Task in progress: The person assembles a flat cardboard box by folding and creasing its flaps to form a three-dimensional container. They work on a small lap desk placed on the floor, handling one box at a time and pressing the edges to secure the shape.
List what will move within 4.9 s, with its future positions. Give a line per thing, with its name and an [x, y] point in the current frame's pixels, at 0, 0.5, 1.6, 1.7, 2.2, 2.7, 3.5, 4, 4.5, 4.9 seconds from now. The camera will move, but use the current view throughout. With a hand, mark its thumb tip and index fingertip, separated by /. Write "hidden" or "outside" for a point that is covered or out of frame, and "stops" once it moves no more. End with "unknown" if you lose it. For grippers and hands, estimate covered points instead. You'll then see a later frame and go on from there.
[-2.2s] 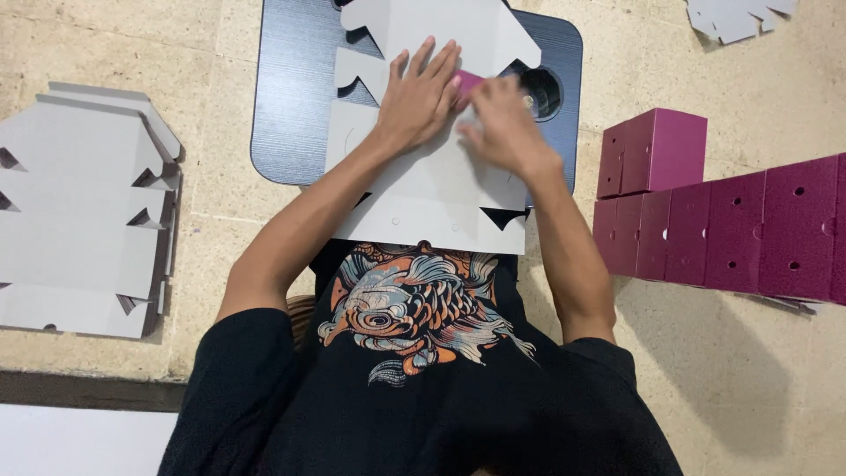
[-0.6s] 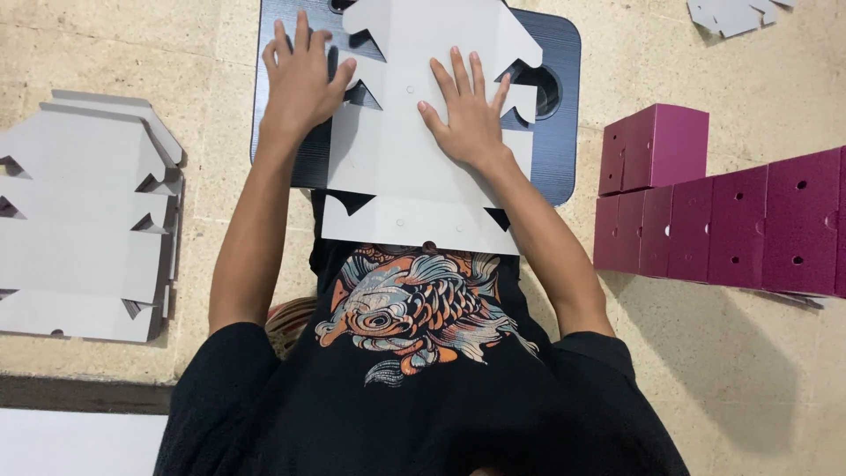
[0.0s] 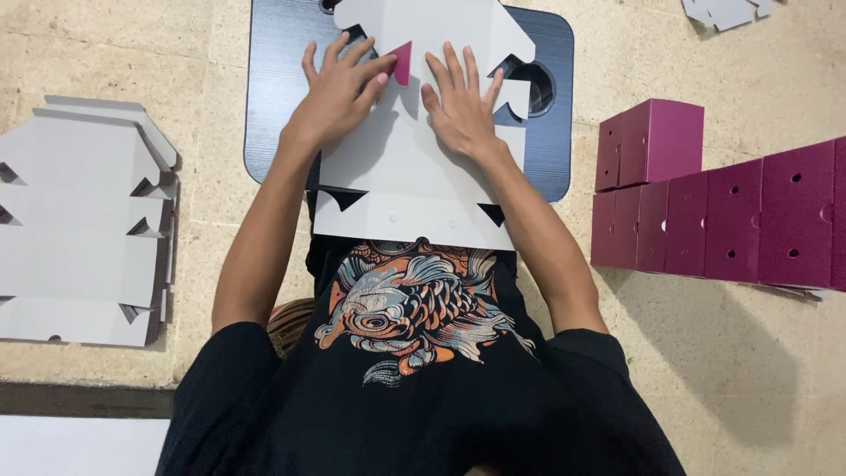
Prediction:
left hand: [382, 75]/[395, 62] [382, 100]/[388, 60] [389, 63]/outside [387, 70]/outside [382, 99]/outside [384, 66]/outside [383, 108]/outside [383, 79]/[374, 3] [386, 58]/[378, 0] [384, 105]/[378, 6]
right hand: [421, 86]/[427, 54] [416, 97]/[416, 65] [419, 98]/[427, 73] [420, 99]/[426, 74] [418, 100]/[427, 64] stops

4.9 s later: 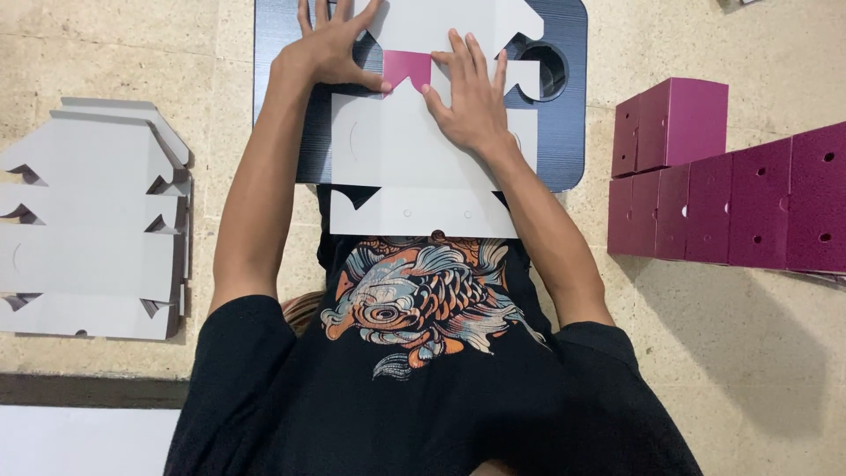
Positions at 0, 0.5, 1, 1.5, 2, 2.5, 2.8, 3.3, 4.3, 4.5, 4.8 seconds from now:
flat grey and magenta cardboard box blank: [435, 97] [434, 97] [433, 96] [434, 96] [433, 96] [433, 97] [433, 97] [433, 74] [435, 70] [426, 64] [420, 53]
left hand: [391, 95]/outside [391, 74]/outside [391, 61]/outside [391, 91]/outside [391, 45]/outside [404, 93]/outside [391, 83]/outside [355, 45]/[380, 18] [475, 140]/[490, 106] [467, 131]/[485, 97] [456, 118]/[481, 97]
right hand: [427, 87]/[433, 54] [424, 88]/[431, 53] [425, 88]/[432, 54] [425, 88]/[432, 54] [425, 87]/[433, 53] [431, 82]/[434, 55] [435, 80]/[435, 61] [438, 55]/[437, 36] [495, 26]/[484, 24] [534, 42]/[521, 38] [546, 81]/[530, 83]

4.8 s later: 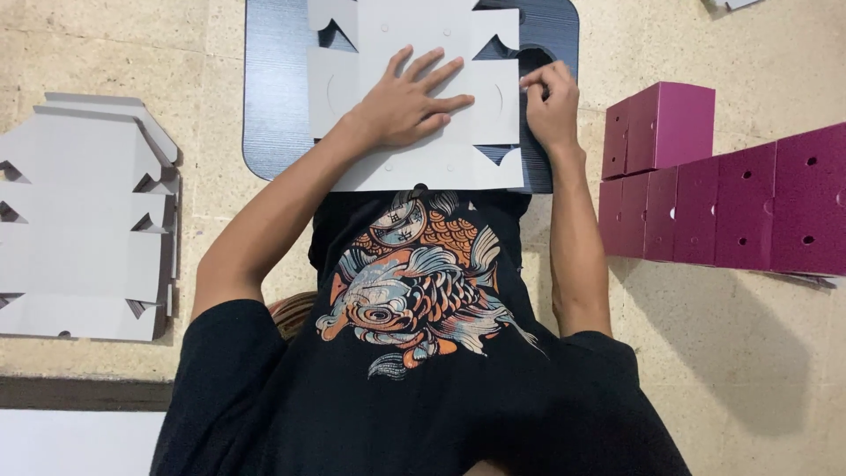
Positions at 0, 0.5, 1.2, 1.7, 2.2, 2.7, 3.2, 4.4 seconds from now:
left hand: [451, 118]/[476, 98] [452, 141]/[474, 99] [452, 101]/[458, 33] [462, 133]/[459, 51] [460, 152]/[455, 48] [460, 151]/[455, 50] [460, 146]/[456, 51] [462, 132]/[458, 51]
right hand: [540, 83]/[524, 85] [525, 83]/[518, 82] [472, 137]/[474, 75] [467, 145]/[484, 61] [463, 142]/[495, 45] [462, 130]/[500, 36] [471, 67]/[501, 13] [468, 139]/[482, 46]

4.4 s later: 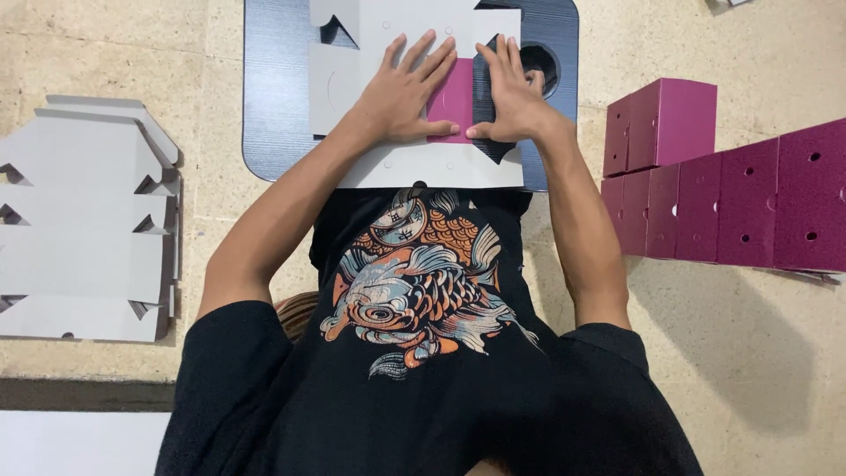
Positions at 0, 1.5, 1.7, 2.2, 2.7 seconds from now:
left hand: [461, 131]/[457, 50] [458, 149]/[458, 50] stops
right hand: [468, 138]/[480, 45] [463, 53]/outside [463, 56]/outside [463, 151]/[490, 47] [465, 100]/[503, 19]

